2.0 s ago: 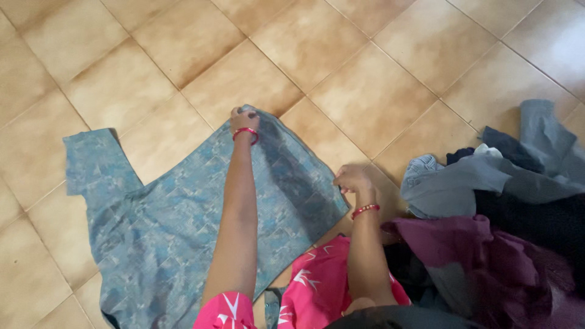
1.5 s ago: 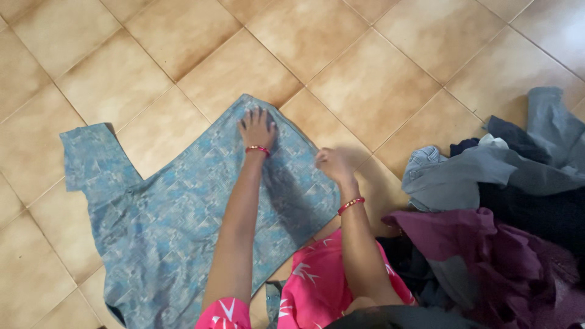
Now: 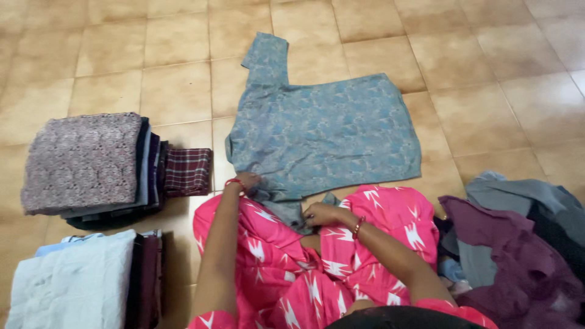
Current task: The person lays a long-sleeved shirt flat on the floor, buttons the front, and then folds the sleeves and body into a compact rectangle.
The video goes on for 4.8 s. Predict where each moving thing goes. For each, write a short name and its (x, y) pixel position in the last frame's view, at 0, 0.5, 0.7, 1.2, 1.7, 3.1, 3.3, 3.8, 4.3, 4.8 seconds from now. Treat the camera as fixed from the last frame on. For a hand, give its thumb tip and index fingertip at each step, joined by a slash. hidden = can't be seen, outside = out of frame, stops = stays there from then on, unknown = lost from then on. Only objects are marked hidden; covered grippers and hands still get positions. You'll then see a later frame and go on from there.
blue-grey patterned long-sleeved shirt: (320, 137) (316, 135) (317, 130) (321, 133) (327, 127) (325, 130) (323, 132) (328, 132) (333, 134) (330, 130)
left hand: (268, 175)/(265, 179) (256, 156)/(252, 165) (264, 171)/(255, 164) (272, 186)/(277, 177) (269, 197)/(272, 179) (281, 186)/(276, 176) (281, 179)/(277, 175) (283, 181)/(277, 172) (287, 184)/(280, 170) (295, 166)/(288, 150)
right hand: (309, 227)/(303, 218) (303, 123)/(303, 102) (323, 159)/(325, 146) (306, 180)/(299, 170) (267, 172)/(268, 170) (324, 111)/(326, 104) (423, 92)/(441, 71) (527, 114)/(559, 97) (498, 127)/(516, 118) (439, 153)/(458, 145)

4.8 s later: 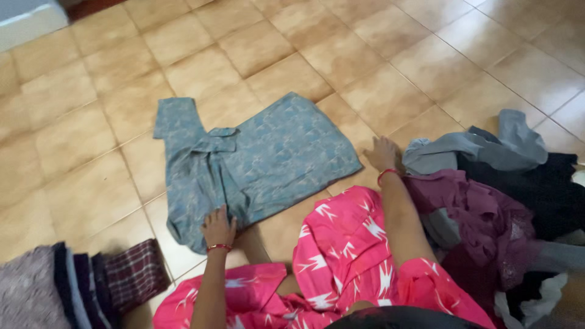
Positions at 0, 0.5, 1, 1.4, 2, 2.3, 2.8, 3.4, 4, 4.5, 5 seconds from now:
blue-grey patterned long-sleeved shirt: (258, 166) (248, 161) (248, 161) (248, 161) (248, 161) (248, 161) (252, 166) (250, 159) (249, 158) (250, 162) (246, 165)
left hand: (236, 217)/(223, 203) (290, 167)/(277, 155) (321, 132)/(315, 119) (335, 154)/(337, 133) (312, 131)/(301, 116) (323, 184)/(321, 171) (295, 202)/(292, 195) (272, 173)/(269, 173) (275, 176)/(269, 174) (209, 211)/(201, 201) (217, 245)/(206, 240)
right hand: (362, 150)/(374, 137) (343, 159)/(353, 142) (346, 158)/(355, 141) (347, 157)/(356, 141) (348, 157)/(356, 143) (347, 156)/(356, 142) (348, 172)/(346, 165) (330, 139)/(332, 136) (304, 151)/(312, 130) (291, 173)/(292, 150) (231, 203)/(228, 200)

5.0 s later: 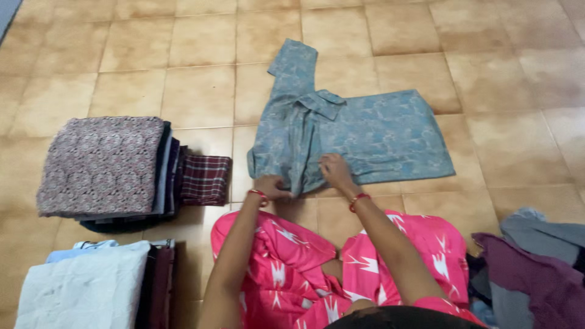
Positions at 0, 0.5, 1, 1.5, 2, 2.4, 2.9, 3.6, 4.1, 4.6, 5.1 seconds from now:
blue-grey patterned long-sleeved shirt: (346, 139) (349, 134) (344, 129) (334, 143) (334, 139) (334, 139) (335, 135) (337, 140) (340, 144) (335, 145) (336, 148)
left hand: (290, 196)/(281, 187) (276, 173)/(273, 169) (274, 184)/(270, 179) (244, 174)/(240, 170) (296, 165)/(304, 160) (290, 156)/(292, 155) (292, 158)/(296, 146) (261, 178)/(257, 175) (260, 187)/(252, 182) (246, 183)/(238, 178) (298, 177)/(305, 173)
right hand: (320, 167)/(319, 163) (306, 137)/(301, 135) (324, 148)/(324, 137) (400, 171)/(406, 157) (414, 165)/(422, 155) (408, 166)/(417, 162) (423, 170)/(434, 165) (432, 175)/(445, 173) (435, 179)/(448, 176) (428, 182)/(437, 182) (425, 170)/(430, 172)

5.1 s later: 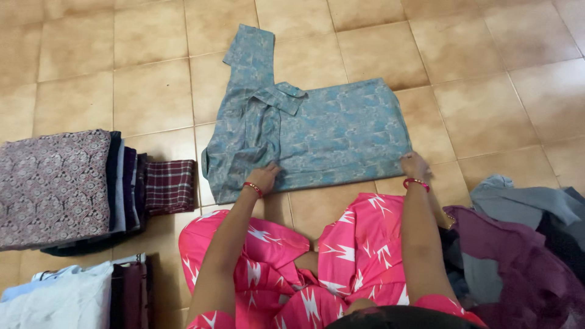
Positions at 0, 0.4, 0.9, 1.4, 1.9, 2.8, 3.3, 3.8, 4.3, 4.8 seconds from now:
blue-grey patterned long-sleeved shirt: (308, 139) (304, 134) (304, 136) (306, 136) (307, 137) (295, 142) (291, 139) (285, 145) (289, 150) (298, 146)
left hand: (272, 174)/(279, 169) (267, 164)/(269, 163) (279, 177)/(283, 172) (281, 183)/(289, 171) (275, 180)/(282, 172) (246, 156)/(241, 149) (245, 152)/(244, 149) (246, 154)/(245, 140) (247, 154)/(241, 139) (248, 170)/(241, 158)
right hand: (399, 153)/(404, 155) (401, 148)/(406, 145) (380, 154)/(380, 145) (333, 175)/(329, 163) (373, 168)/(368, 151) (285, 124)/(287, 108) (276, 110)/(282, 90) (256, 56)/(256, 40) (305, 55)/(307, 56) (354, 100)/(351, 99)

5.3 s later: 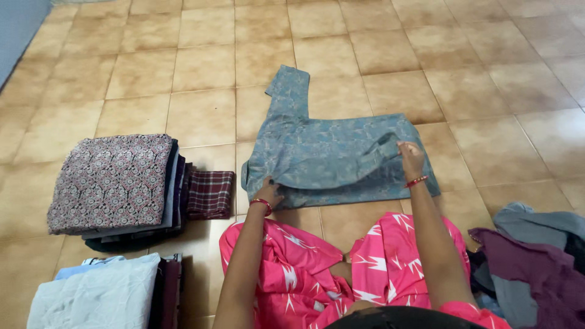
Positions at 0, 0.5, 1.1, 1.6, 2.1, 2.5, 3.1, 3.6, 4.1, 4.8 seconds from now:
left hand: (282, 197)/(279, 184) (276, 186)/(273, 181) (279, 194)/(277, 191) (282, 201)/(279, 197) (280, 205)/(275, 197) (279, 204)/(275, 199) (252, 200)/(248, 200) (250, 202)/(244, 204) (252, 204)/(240, 202) (298, 195)/(296, 184)
right hand: (399, 139)/(398, 150) (410, 122)/(410, 126) (427, 135)/(425, 137) (423, 149)/(420, 147) (403, 176)/(403, 170) (408, 178)/(405, 175) (423, 190)/(431, 189) (423, 190)/(427, 196) (424, 195)/(428, 198) (395, 178)/(401, 171)

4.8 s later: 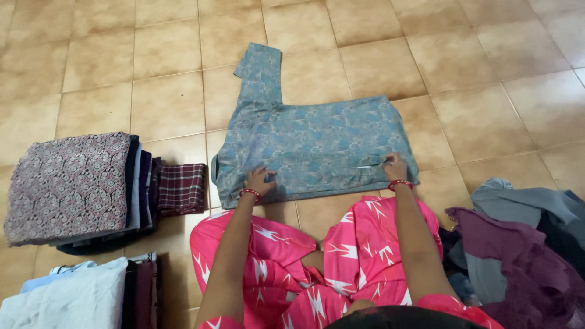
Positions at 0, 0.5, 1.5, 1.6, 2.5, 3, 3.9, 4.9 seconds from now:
blue-grey patterned long-sleeved shirt: (313, 151) (313, 151) (313, 153) (314, 153) (312, 153) (315, 156) (309, 156) (308, 169)
left hand: (278, 184)/(276, 172) (271, 179)/(266, 169) (223, 163)/(207, 158) (219, 164)/(205, 160) (262, 170)/(245, 155) (284, 156)/(277, 141) (238, 124)/(226, 119) (227, 162)/(231, 156)
right hand: (379, 160)/(385, 151) (375, 161)/(380, 153) (380, 153)/(390, 140) (384, 151)/(394, 139) (404, 152)/(415, 155) (349, 145)/(354, 131) (384, 108)/(390, 94) (392, 139)/(391, 136)

